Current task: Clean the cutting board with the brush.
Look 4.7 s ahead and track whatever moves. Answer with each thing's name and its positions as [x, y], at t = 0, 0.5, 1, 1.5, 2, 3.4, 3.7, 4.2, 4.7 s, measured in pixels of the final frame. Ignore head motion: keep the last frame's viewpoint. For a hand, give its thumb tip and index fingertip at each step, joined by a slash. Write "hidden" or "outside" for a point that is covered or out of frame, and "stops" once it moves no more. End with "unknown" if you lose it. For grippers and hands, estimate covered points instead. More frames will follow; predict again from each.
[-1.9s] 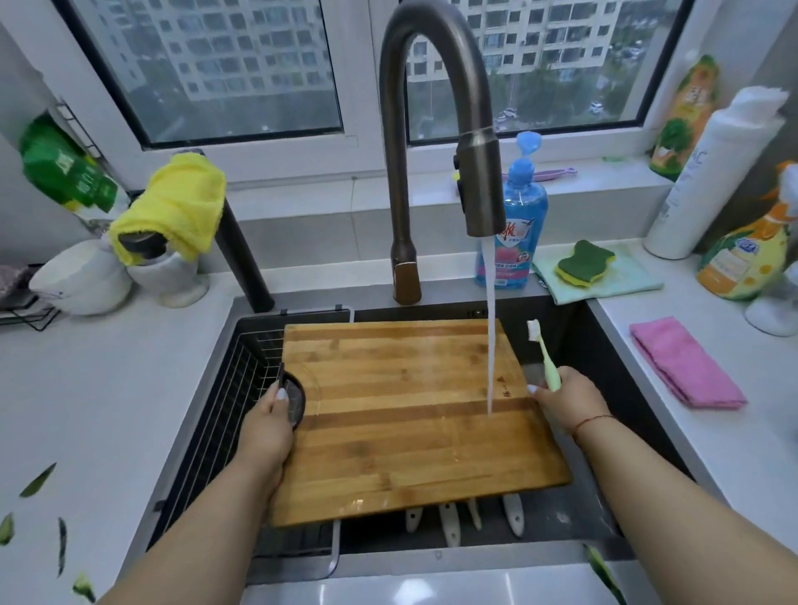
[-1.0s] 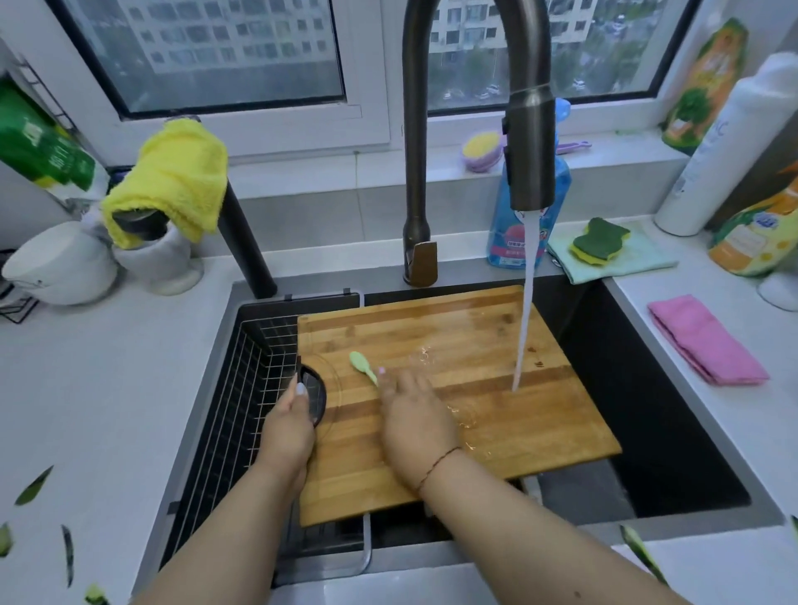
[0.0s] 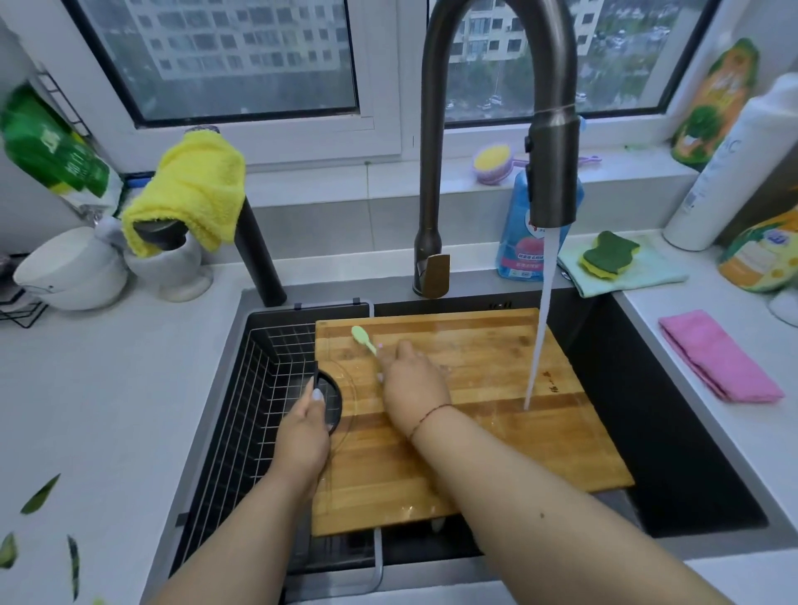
light green toothbrush: [374, 349] [406, 337] [481, 325] [468, 328] [344, 368] [375, 409] [375, 431] [352, 473] [359, 511]
right hand: [388, 367]/[378, 332] [412, 355]/[413, 332] [479, 354]/[485, 326] [465, 357]/[478, 323] [356, 390]/[350, 358] [391, 428]/[381, 392] [390, 454]/[379, 415] [371, 490]/[350, 447] [389, 522]/[353, 486]

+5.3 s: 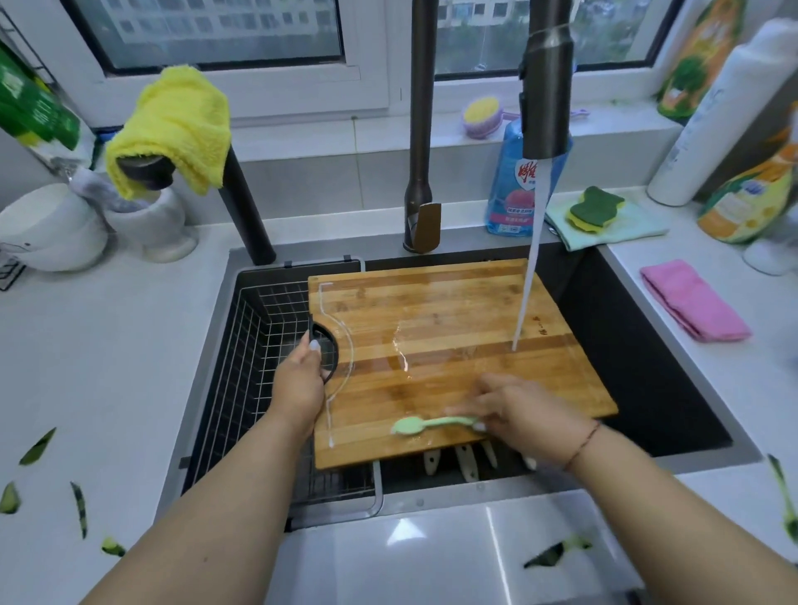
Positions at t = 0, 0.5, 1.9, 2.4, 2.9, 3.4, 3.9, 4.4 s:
light green toothbrush: [449, 422] [498, 414] [545, 405] [615, 378] [564, 302] [541, 279] [512, 299] [406, 323]
left hand: [316, 344]/[321, 329] [315, 343]/[318, 328] [318, 340]/[314, 332] [318, 343]/[330, 336] [319, 343]/[338, 340] [316, 341]/[325, 338] [314, 340]/[322, 337] [315, 344]/[327, 342]
right hand: [469, 417]/[435, 404] [504, 434]/[489, 412] [579, 407]/[556, 397] [629, 390]/[610, 376] [575, 313]/[566, 308] [547, 299]/[541, 286] [517, 312]/[519, 309] [427, 337]/[416, 314]

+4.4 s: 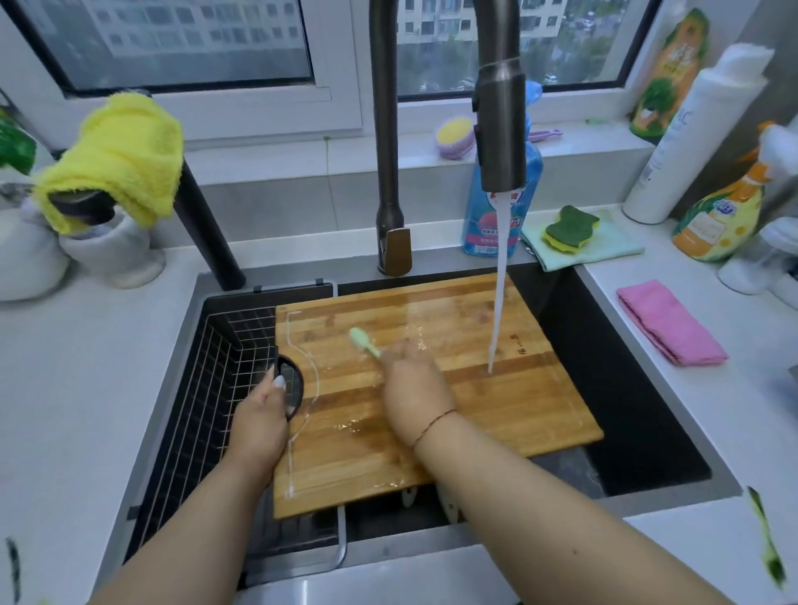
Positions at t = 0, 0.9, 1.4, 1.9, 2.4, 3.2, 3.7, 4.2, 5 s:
bamboo cutting board: [416, 379] [415, 382] [412, 384] [411, 387] [410, 392] [498, 374] [524, 365] [529, 367] [530, 331]
light green toothbrush: [375, 353] [312, 328] [339, 318] [525, 335] [547, 382] [655, 340] [679, 315] [683, 313] [686, 293]
left hand: [280, 376]/[295, 373] [279, 376]/[301, 369] [278, 375]/[297, 364] [279, 371]/[291, 354] [284, 370]/[307, 393] [347, 370]/[358, 392] [389, 386]/[393, 396] [390, 376]/[405, 397] [388, 341]/[413, 359]
right hand: [397, 368]/[386, 342] [329, 341]/[324, 326] [357, 333]/[348, 316] [526, 347]/[531, 351] [531, 372]/[532, 382] [625, 342]/[640, 342] [649, 322]/[657, 321] [652, 324]/[667, 329] [655, 298]/[664, 303]

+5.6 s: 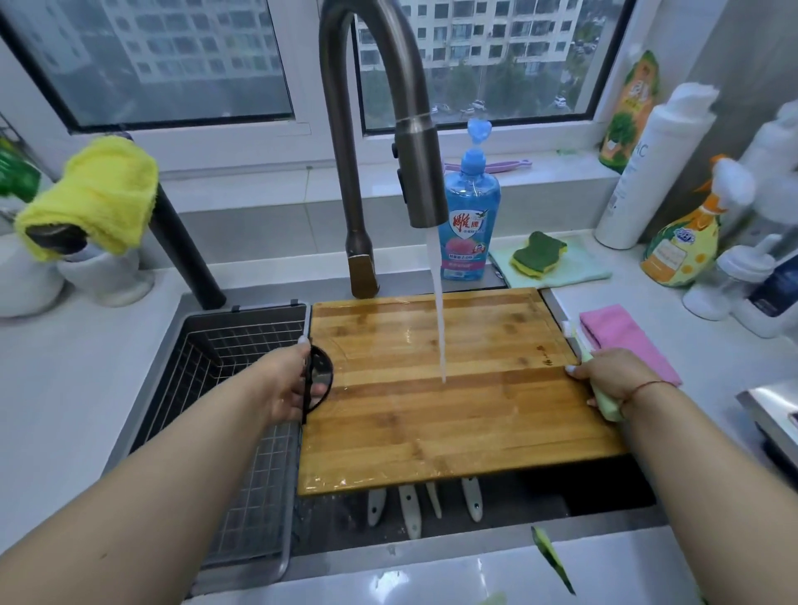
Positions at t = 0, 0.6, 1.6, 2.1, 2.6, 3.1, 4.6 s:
bamboo cutting board: [446, 379] [375, 392] [444, 382] [439, 373] [436, 381] [406, 384] [453, 354]
light green toothbrush: [591, 369] [525, 394] [591, 356] [582, 362] [576, 356] [554, 380] [620, 339]
left hand: [313, 336]/[332, 371] [241, 326]/[256, 369] [306, 340]/[321, 388] [283, 325]/[327, 365] [285, 322]/[318, 378] [272, 307]/[289, 367] [286, 327]/[327, 364]
right hand: [565, 375]/[579, 372] [501, 399]/[513, 397] [559, 348]/[578, 363] [566, 338]/[574, 352] [559, 331]/[569, 347] [529, 363]/[544, 376] [596, 317]/[597, 328]

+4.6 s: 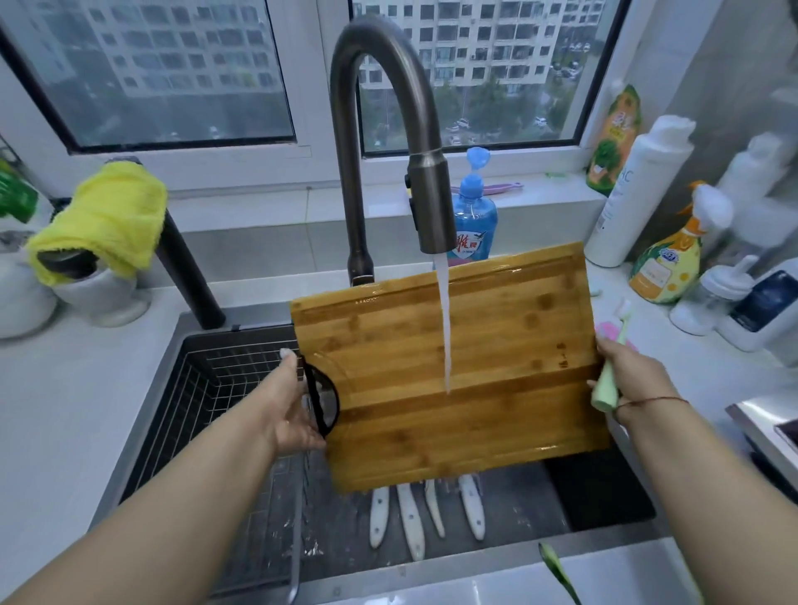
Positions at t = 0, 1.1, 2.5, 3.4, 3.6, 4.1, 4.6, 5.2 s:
bamboo cutting board: [456, 372] [424, 391] [493, 387] [484, 376] [472, 380] [441, 398] [391, 406] [347, 420]
light green toothbrush: [615, 355] [594, 388] [646, 315] [639, 301] [622, 319] [585, 367] [524, 387] [482, 405]
left hand: [293, 348]/[332, 383] [282, 411]/[283, 363] [333, 368]/[373, 397] [408, 384]/[384, 384] [393, 381]/[369, 383] [351, 356]/[340, 383] [277, 328]/[291, 369] [235, 327]/[240, 370]
right hand: [592, 335]/[592, 345] [559, 391]/[549, 384] [609, 314]/[606, 317] [603, 307]/[593, 295] [591, 325]/[580, 313] [558, 360]/[557, 347] [499, 383]/[505, 385] [454, 407]/[471, 406]

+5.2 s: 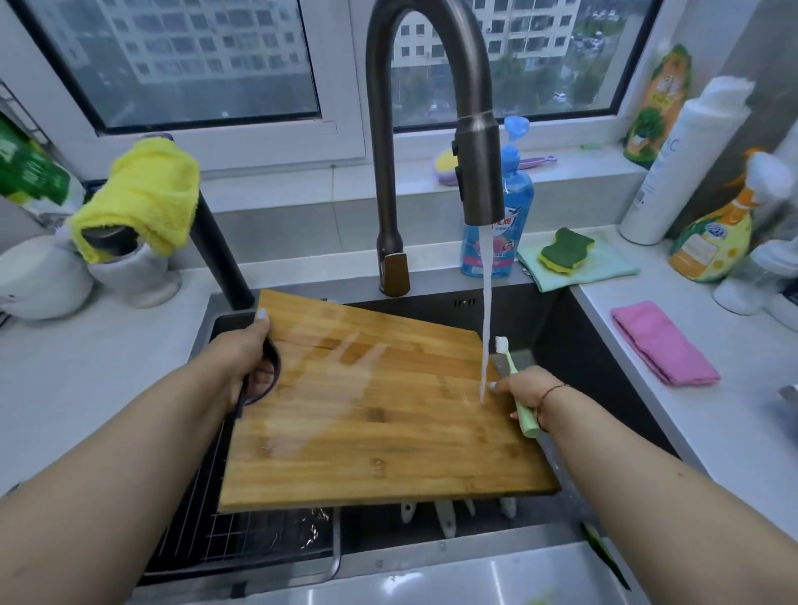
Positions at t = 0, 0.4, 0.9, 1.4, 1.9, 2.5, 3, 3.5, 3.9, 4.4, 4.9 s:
bamboo cutting board: [382, 399] [411, 397] [433, 388] [486, 386] [500, 368] [466, 380] [413, 382] [327, 396] [237, 401] [116, 400] [128, 418]
light green toothbrush: [516, 385] [544, 346] [571, 319] [638, 331] [650, 302] [605, 361] [553, 372] [474, 377] [399, 376] [306, 384] [302, 399]
left hand: [270, 306]/[277, 348] [286, 335]/[303, 377] [292, 342]/[315, 378] [360, 341]/[372, 368] [365, 337]/[392, 368] [345, 312]/[361, 344] [289, 318]/[306, 338] [181, 337]/[184, 345] [55, 347]/[68, 349] outside outside
right hand: [488, 387]/[505, 386] [511, 348]/[530, 356] [540, 321]/[557, 327] [606, 332]/[615, 326] [614, 295]/[622, 299] [583, 355]/[589, 355] [530, 366]/[537, 368] [452, 379]/[452, 378] [375, 378]/[379, 375] [281, 386]/[291, 382] [282, 405]/[291, 397]

